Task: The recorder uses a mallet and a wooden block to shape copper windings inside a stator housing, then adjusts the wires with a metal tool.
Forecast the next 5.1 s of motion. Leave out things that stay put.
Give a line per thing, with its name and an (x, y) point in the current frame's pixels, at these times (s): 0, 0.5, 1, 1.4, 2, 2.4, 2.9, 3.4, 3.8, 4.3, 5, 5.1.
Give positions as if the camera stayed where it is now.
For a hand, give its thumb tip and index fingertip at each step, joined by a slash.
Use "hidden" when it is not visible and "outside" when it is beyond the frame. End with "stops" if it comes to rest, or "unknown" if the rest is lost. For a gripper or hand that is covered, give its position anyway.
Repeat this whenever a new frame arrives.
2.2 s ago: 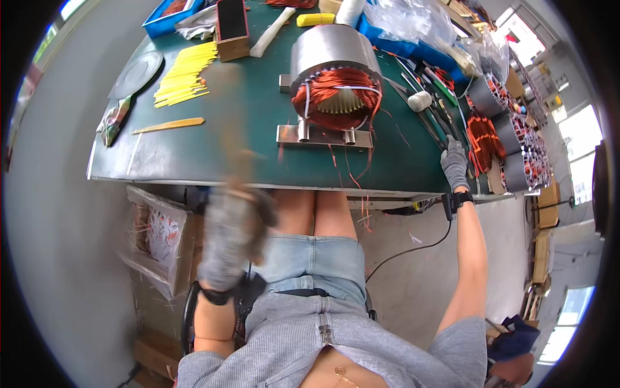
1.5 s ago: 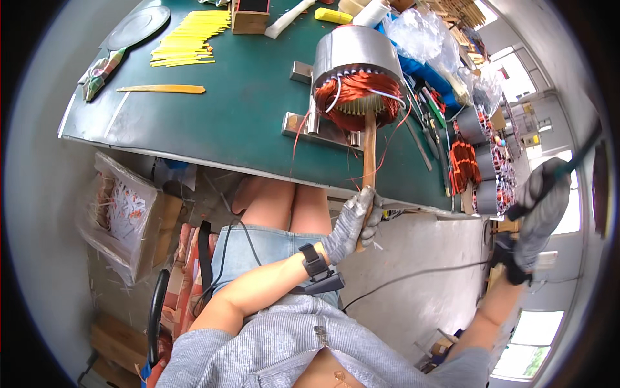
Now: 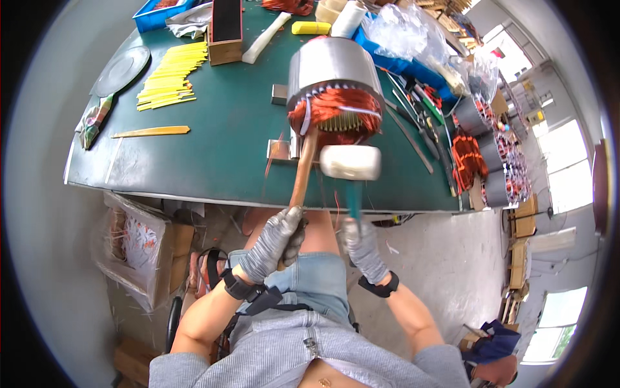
wooden shaping stick: (301, 184) (305, 187) (289, 196) (368, 79) (253, 104) (311, 228) (351, 189) (340, 194) (324, 192) (300, 189) (289, 195) (289, 192)
white mallet with teal handle: (352, 177) (368, 181) (393, 183) (381, 82) (289, 45) (415, 190) (411, 169) (380, 177) (387, 167) (357, 185) (546, 210) (389, 178)
left hand: (290, 208)/(296, 228) (300, 206)/(313, 228) (287, 232)/(291, 242) (319, 96)/(324, 59) (287, 127)/(272, 126) (300, 262)/(298, 246) (344, 208)/(357, 225) (340, 211)/(351, 228) (317, 214)/(328, 232) (295, 209)/(301, 225) (287, 219)/(296, 239) (282, 211)/(293, 230)
right hand: (368, 221)/(364, 218) (380, 220)/(382, 218) (378, 226)/(378, 224) (335, 124)/(351, 120) (332, 121)/(346, 92) (402, 226)/(406, 211) (454, 209)/(449, 203) (384, 218)/(387, 212) (456, 236)/(444, 216) (366, 237)/(368, 226) (509, 217)/(483, 206) (391, 257)/(388, 240)

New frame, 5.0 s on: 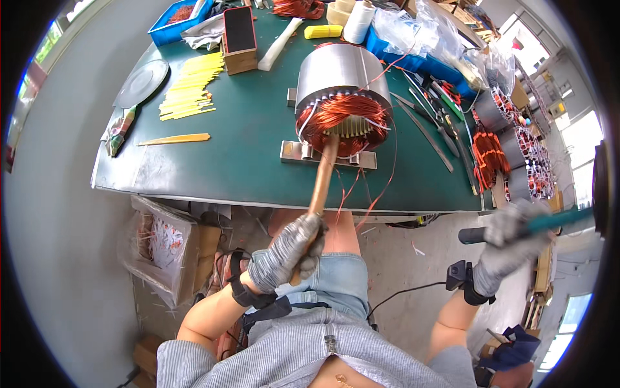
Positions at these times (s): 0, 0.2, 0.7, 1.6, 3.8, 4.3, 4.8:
wooden shaping stick: (320, 194) (320, 191) (323, 189) (339, 195) (369, 188) (340, 190) (319, 187)
white mallet with teal handle: (567, 217) (415, 180) (366, 183) (384, 172) (489, 167) (392, 161) (363, 179)
left hand: (316, 216)/(324, 236) (313, 208)/(322, 228) (319, 206)/(326, 224) (327, 222)/(340, 240) (347, 205)/(360, 220) (339, 210)/(345, 223) (313, 201)/(317, 218)
right hand: (530, 224)/(506, 212) (413, 259)/(411, 242) (411, 237)/(406, 226) (407, 211)/(408, 212) (497, 188)/(499, 186) (445, 213)/(441, 208) (418, 222)/(417, 222)

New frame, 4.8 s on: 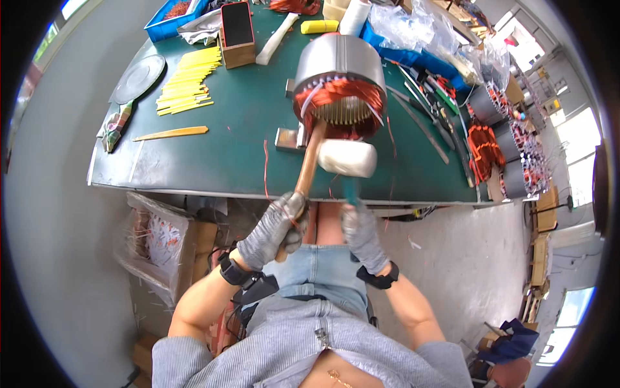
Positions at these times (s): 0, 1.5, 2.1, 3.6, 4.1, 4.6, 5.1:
wooden shaping stick: (305, 179) (330, 180) (293, 173) (429, 121) (429, 131) stops
white mallet with teal handle: (349, 170) (376, 164) (401, 149) (412, 89) (410, 79) stops
steel stator with copper windings: (340, 85) (340, 85) (340, 85) (316, 122) (299, 145) (269, 132) (260, 127)
metal roller stand: (310, 139) (310, 139) (310, 139) hidden hidden (300, 137) (290, 138)
long thin metal tool with ring handle: (413, 83) (413, 83) (413, 83) (413, 83) (413, 83) (413, 83) (399, 93)
left hand: (299, 194)/(305, 211) (325, 195)/(342, 212) (291, 198)/(297, 214) (294, 161)/(260, 123) (262, 154)/(253, 123) (219, 135)/(228, 141) (226, 193)/(217, 179)
right hand: (408, 209)/(407, 209) (400, 193)/(398, 192) (405, 209)/(407, 200) (426, 129)/(428, 118) (311, 198)/(309, 194) (371, 153)/(365, 158) (417, 124)/(424, 119)

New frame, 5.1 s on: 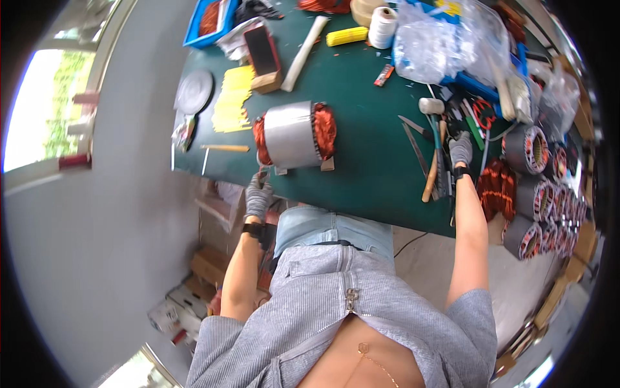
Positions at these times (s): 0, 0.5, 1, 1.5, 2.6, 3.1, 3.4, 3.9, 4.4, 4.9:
steel stator with copper windings: (294, 135) (292, 137) (304, 135) (303, 135) hidden (301, 135) (307, 134) (283, 140) (295, 137) (293, 136)
long thin metal tool with ring handle: (437, 105) (473, 125) (327, 135) (349, 125) hidden (355, 125) (351, 181) (350, 125) (301, 150) (341, 142)
left hand: (266, 184)/(262, 173) (242, 186)/(234, 167) (308, 126)/(305, 105) (311, 133)/(307, 111) (356, 132)/(356, 114) (281, 164)/(269, 146) (282, 154)/(281, 147) (275, 131)/(272, 113) (299, 132)/(296, 115) (300, 136)/(295, 114)
right hand: (450, 138)/(460, 134) (493, 125)/(486, 126) (351, 112)/(358, 126) (394, 90)/(387, 106) (203, 164)/(211, 155) (358, 142)/(362, 131) (338, 144)/(346, 150) (392, 86)/(383, 111) (321, 129)/(324, 144) (404, 125)/(397, 150)

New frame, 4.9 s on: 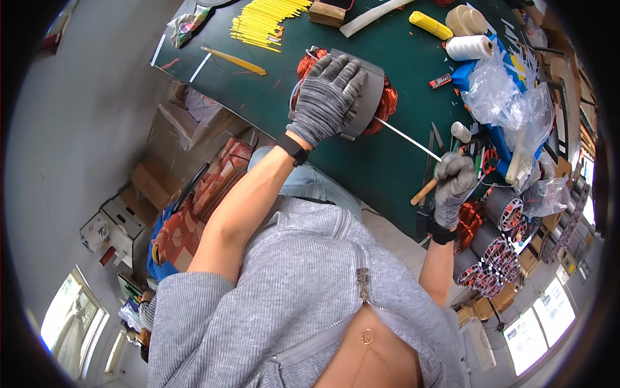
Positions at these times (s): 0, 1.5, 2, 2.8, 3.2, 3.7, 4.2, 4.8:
steel stator with copper windings: (346, 93) (355, 71) (346, 94) (337, 91) (339, 90) (339, 92) (340, 87) (350, 87)
long thin metal tool with ring handle: (414, 143) (273, 110) (369, 162) (393, 172) (384, 157) (411, 128) (432, 103) (348, 75)
left hand: (353, 97)/(362, 73) (380, 116)/(393, 94) (309, 114)/(316, 97) (284, 106)/(275, 88) (306, 85)/(310, 83) (346, 80)/(349, 62) (387, 117)/(392, 96) (402, 116)/(405, 104)
right hand: (472, 167)/(447, 175) (264, 120)/(279, 105) (365, 134)/(369, 127) (442, 228)/(409, 205) (378, 193)/(384, 186) (378, 92)/(380, 71) (530, 133)/(496, 130) (360, 23)/(352, 62)

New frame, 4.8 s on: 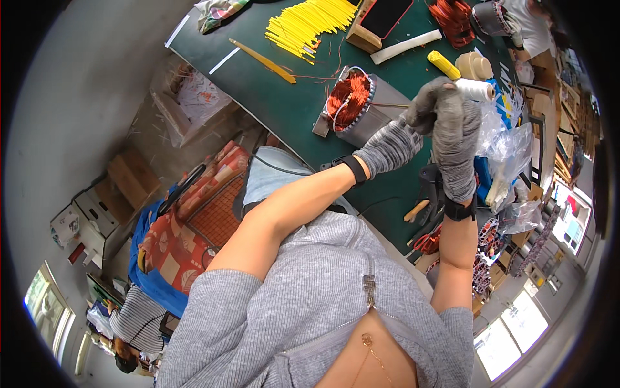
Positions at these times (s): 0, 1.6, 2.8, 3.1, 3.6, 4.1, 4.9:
steel stator with copper windings: (368, 109) (342, 97) (333, 117) (327, 168) (317, 178) (313, 172) (335, 138)
metal roller stand: (327, 118) (327, 118) (327, 118) (327, 118) (327, 118) (364, 100) (441, 105)
long thin metal tool with ring handle: (395, 106) (381, 183) (469, 165) stops
left hand: (416, 143)/(419, 133) (305, 82)/(310, 80) (347, 98)/(342, 100) (326, 160)/(321, 160) (317, 167)/(314, 177) (316, 163)/(312, 167) (324, 123)/(331, 124)
right hand: (452, 84)/(422, 104) (398, 202)/(393, 201) (390, 130)/(376, 139) (379, 189)/(372, 197) (380, 166)/(382, 175) (362, 134)/(363, 132) (384, 126)/(379, 134)

